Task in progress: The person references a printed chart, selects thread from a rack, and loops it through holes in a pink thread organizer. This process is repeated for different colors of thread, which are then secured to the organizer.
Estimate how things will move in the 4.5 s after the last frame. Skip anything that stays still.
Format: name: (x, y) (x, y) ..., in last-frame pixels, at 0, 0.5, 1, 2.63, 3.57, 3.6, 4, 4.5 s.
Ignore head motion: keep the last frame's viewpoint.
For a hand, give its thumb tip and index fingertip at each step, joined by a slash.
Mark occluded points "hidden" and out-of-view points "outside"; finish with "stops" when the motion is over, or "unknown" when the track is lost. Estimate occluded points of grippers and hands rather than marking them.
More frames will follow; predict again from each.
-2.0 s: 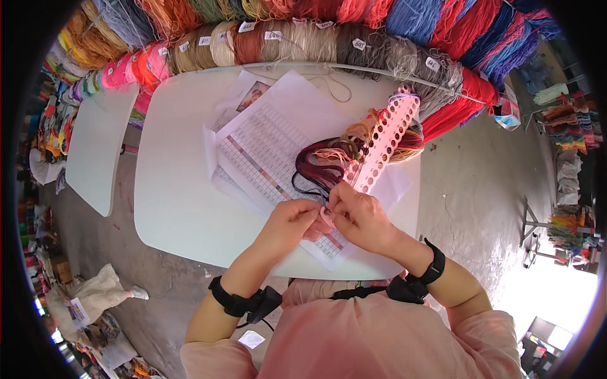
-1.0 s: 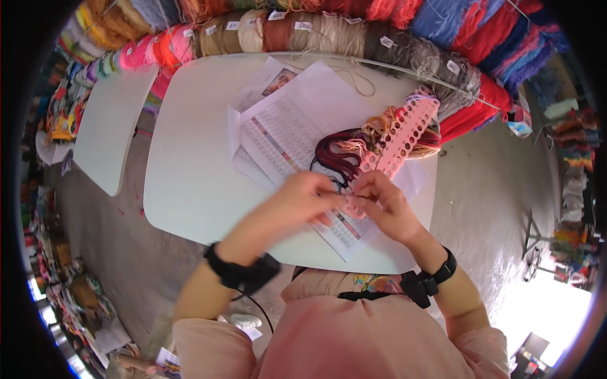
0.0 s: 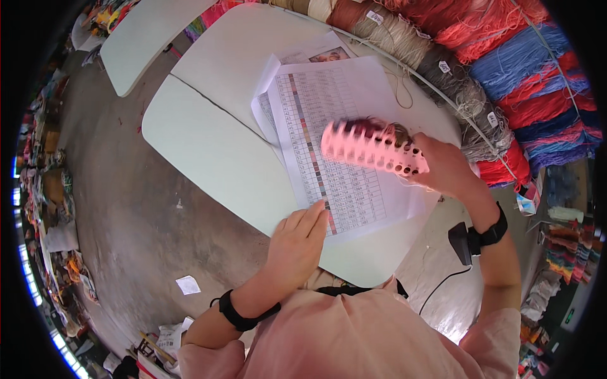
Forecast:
pink thread organizer: (381, 153) (426, 156) (409, 164) (384, 126) stops
dark gray thread strand: (232, 116) (279, 39) stops
left hand: (318, 236)/(324, 216) (328, 222)/(332, 198) (326, 222)/(332, 198) (300, 205)/(308, 190) outside outside unknown
right hand: (417, 175)/(416, 143) (419, 172)/(440, 139) (403, 181)/(433, 144) (407, 138)/(405, 117) unknown

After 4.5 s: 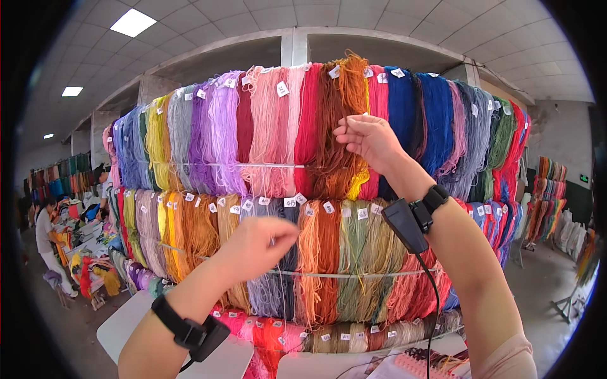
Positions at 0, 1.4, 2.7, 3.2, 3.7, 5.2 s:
pink thread organizer: (425, 368) (425, 368) (425, 368) (425, 368) (425, 368) (458, 376)
brown thread strands: (345, 121) (326, 143) hidden hidden (453, 312) outside
left hand: (291, 237)/(293, 234) (326, 124)/(330, 126) unknown
right hand: (351, 119)/(344, 122) (335, 139)/(330, 145) unknown

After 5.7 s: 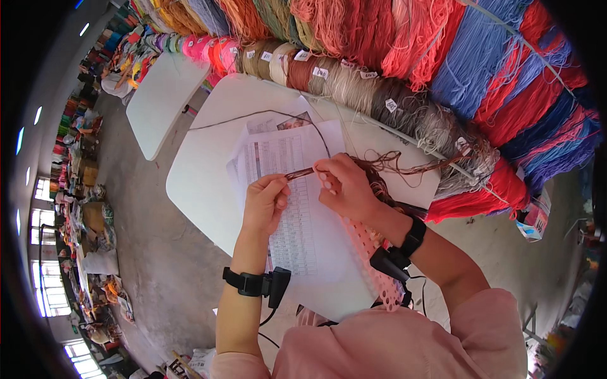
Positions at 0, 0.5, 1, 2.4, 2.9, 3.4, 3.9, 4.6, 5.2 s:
pink thread organizer: (362, 237) (358, 238) (360, 239) (349, 229) (349, 229) (349, 229) (349, 229) (349, 229) hidden
brown thread strands: (305, 172) (301, 178) (279, 194) (254, 207) (254, 207) (254, 207) (254, 207) (254, 207) hidden
left hand: (283, 178)/(287, 177) (279, 181)/(284, 180) (241, 203)/(247, 212) (269, 268)/(269, 254) (280, 266)/(281, 247) (281, 267)/(280, 247) (254, 278)/(250, 261) (495, 320)/(500, 313) (534, 204)/(536, 194)
right hand: (325, 191)/(321, 173) (325, 191)/(318, 175) (322, 192)/(318, 178) (331, 214)/(327, 183) (331, 214)/(325, 183) (335, 214)/(329, 184) (369, 277)/(389, 255) (492, 313)/(492, 309) (530, 190)/(527, 186)

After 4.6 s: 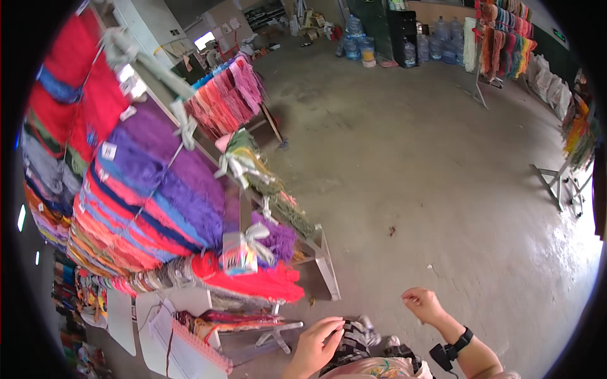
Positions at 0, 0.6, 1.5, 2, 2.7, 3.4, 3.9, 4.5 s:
left hand: (344, 331)/(344, 322) (310, 206)/(305, 198) (248, 164)/(250, 162) (233, 160)/(237, 160) (143, 185)/(141, 187) (130, 240)/(128, 242) (129, 238)/(127, 241) (119, 243)/(121, 242)
right hand: (407, 301)/(405, 297) (321, 191)/(318, 191) (198, 159)/(196, 162) (166, 183)/(165, 185) (144, 231)/(142, 238) (125, 247)/(127, 247) (123, 243)/(124, 244) (123, 238)/(125, 238)

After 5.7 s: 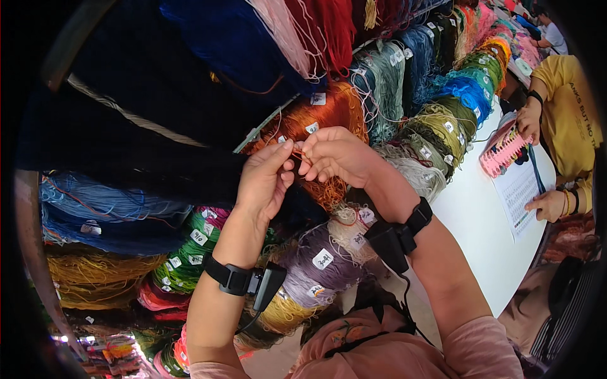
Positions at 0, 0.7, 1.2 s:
orange thread strands: (298, 154) (198, 294) hidden
left hand: (287, 142)/(293, 146) outside outside
right hand: (308, 151)/(304, 153) (320, 141)/(306, 131) outside

